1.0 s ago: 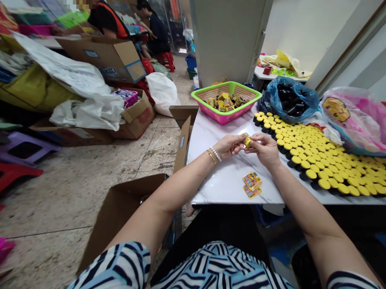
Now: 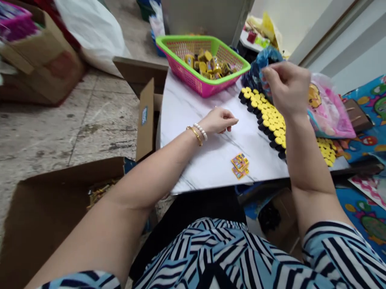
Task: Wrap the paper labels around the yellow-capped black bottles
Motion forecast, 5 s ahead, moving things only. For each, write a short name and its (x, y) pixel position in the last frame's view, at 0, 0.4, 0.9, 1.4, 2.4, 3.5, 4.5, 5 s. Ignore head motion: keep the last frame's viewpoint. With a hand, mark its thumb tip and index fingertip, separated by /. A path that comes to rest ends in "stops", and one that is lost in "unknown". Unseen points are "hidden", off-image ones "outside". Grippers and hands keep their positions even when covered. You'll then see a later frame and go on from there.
yellow printed label: hidden (240, 161) (251, 138) (252, 126) (251, 125) (245, 130) (250, 132) (247, 128)
left hand: (241, 123)/(234, 125) (241, 139)/(238, 137) (256, 134)/(247, 137) (251, 113)/(243, 124) (252, 117)/(243, 128) (242, 126)/(239, 126) (250, 128)/(248, 131) (248, 125)/(246, 125)
right hand: (272, 85)/(262, 93) (241, 161)/(240, 159) (256, 135)/(258, 129) (256, 120)/(249, 129) (257, 122)/(250, 132) (241, 131)/(243, 137) (277, 146)/(277, 143) (274, 134)/(270, 126)

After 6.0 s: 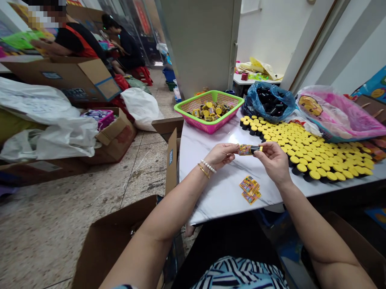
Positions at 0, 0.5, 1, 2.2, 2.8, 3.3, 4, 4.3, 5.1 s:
yellow printed label: (244, 150) (235, 147) (234, 146) (238, 151) hidden hidden hidden hidden hidden
yellow-capped black bottle: (255, 149) (242, 146) (238, 146) (239, 152) hidden hidden hidden hidden hidden
yellow printed label: hidden hidden hidden hidden hidden (252, 186) (244, 146) (247, 143) (242, 147)
left hand: (242, 145)/(241, 149) (241, 149)/(240, 146) (235, 140)/(234, 143) (241, 141)/(238, 151) (255, 159)/(252, 153) (257, 185)/(257, 184) (246, 141)/(240, 134) (242, 139)/(239, 141) (241, 144)/(241, 147)
right hand: (255, 153)/(259, 147) (242, 153)/(242, 143) (238, 150)/(238, 143) (241, 151)/(238, 147) (269, 136)/(269, 140) (263, 138)/(267, 136) (249, 142)/(249, 150) (248, 140)/(249, 147) (243, 145)/(242, 151)

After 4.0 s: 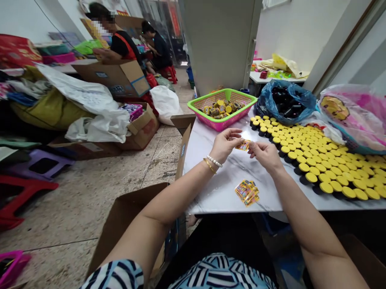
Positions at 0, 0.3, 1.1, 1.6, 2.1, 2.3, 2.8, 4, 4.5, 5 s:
yellow printed label: (245, 145) (248, 143) (242, 146) (240, 145) (240, 147) (242, 147) (239, 143) (237, 146) (240, 139) (237, 148)
yellow-capped black bottle: hidden hidden hidden hidden (258, 150) (256, 143) (250, 141) (247, 145) (250, 140) (241, 148)
left hand: (247, 140)/(242, 133) (242, 139)/(240, 140) (240, 144)/(241, 146) (240, 144)/(237, 145) (239, 146)/(238, 146) (239, 145)/(239, 145) (236, 142)/(234, 142) (237, 140)/(236, 143) (235, 137)/(232, 139) (243, 149)/(242, 147)
right hand: (249, 142)/(250, 150) (248, 139)/(250, 147) (243, 145)/(243, 151) (242, 147)/(244, 141) (257, 152)/(256, 146) (256, 143)/(260, 139) (254, 140)/(255, 139) (246, 145)/(252, 141) (248, 146)/(255, 138) (240, 151)/(240, 144)

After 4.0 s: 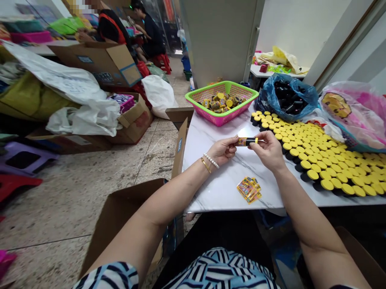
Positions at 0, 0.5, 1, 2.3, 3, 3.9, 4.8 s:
yellow printed label: (241, 142) (245, 135) (241, 144) (241, 142) (239, 144) stops
yellow-capped black bottle: (251, 141) (255, 136) (246, 145) (245, 143) (243, 144) (241, 147) (240, 148)
left hand: (242, 136)/(240, 140) (240, 133)/(235, 135) (248, 146)/(246, 143) (245, 139)/(242, 141) (246, 145)/(242, 142) (242, 139)/(238, 147) (239, 135)/(238, 147)
right hand: (251, 142)/(257, 138) (253, 143)/(260, 135) (244, 148)/(244, 141) (244, 146)/(245, 139) (242, 149)/(243, 141) (242, 151)/(241, 141) (242, 148)/(242, 144)

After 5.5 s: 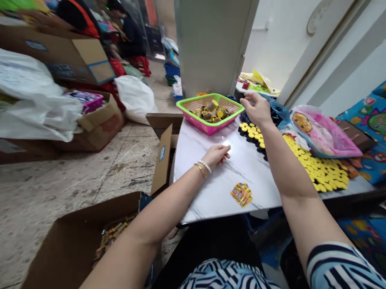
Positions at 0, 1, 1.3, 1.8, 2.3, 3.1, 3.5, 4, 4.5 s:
yellow printed label: hidden (247, 192) (249, 187) (240, 156) (240, 156) (239, 156) (243, 154) (240, 155) (235, 153)
left hand: (233, 146)/(230, 152) (246, 194)/(247, 192) (251, 189)/(249, 187) (241, 156)/(237, 156) (234, 154)/(231, 152) (234, 153)/(234, 154) (236, 149)/(231, 153) (240, 154)/(237, 156) (238, 153)/(233, 156)
right hand: (242, 101)/(243, 98) (260, 148)/(259, 145) (253, 154)/(252, 149) (243, 152)/(243, 160) (240, 156)/(240, 157) (243, 152)/(236, 160) (243, 149)/(240, 158) (241, 151)/(236, 158) (237, 156)/(235, 162)

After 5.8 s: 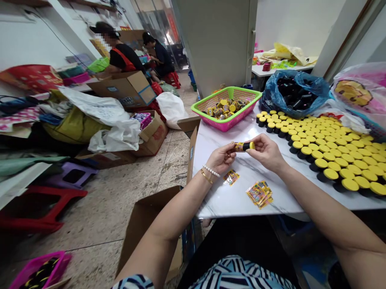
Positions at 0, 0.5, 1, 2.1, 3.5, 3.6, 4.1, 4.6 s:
yellow printed label: (238, 147) (237, 148) (237, 153) (235, 157) (229, 99) (228, 95) hidden hidden
yellow-capped black bottle: (248, 146) (243, 147) (242, 153) (239, 158) (229, 96) (228, 92) hidden hidden
left hand: (236, 143)/(235, 146) (243, 150)/(242, 148) (242, 153)/(242, 150) (237, 144)/(239, 158) (227, 145)/(224, 149) (230, 155)/(227, 158) (235, 173)/(234, 173) (237, 176)/(235, 176)
right hand: (246, 150)/(252, 144) (245, 154)/(247, 143) (243, 157)/(246, 151) (241, 161)/(240, 155) unknown

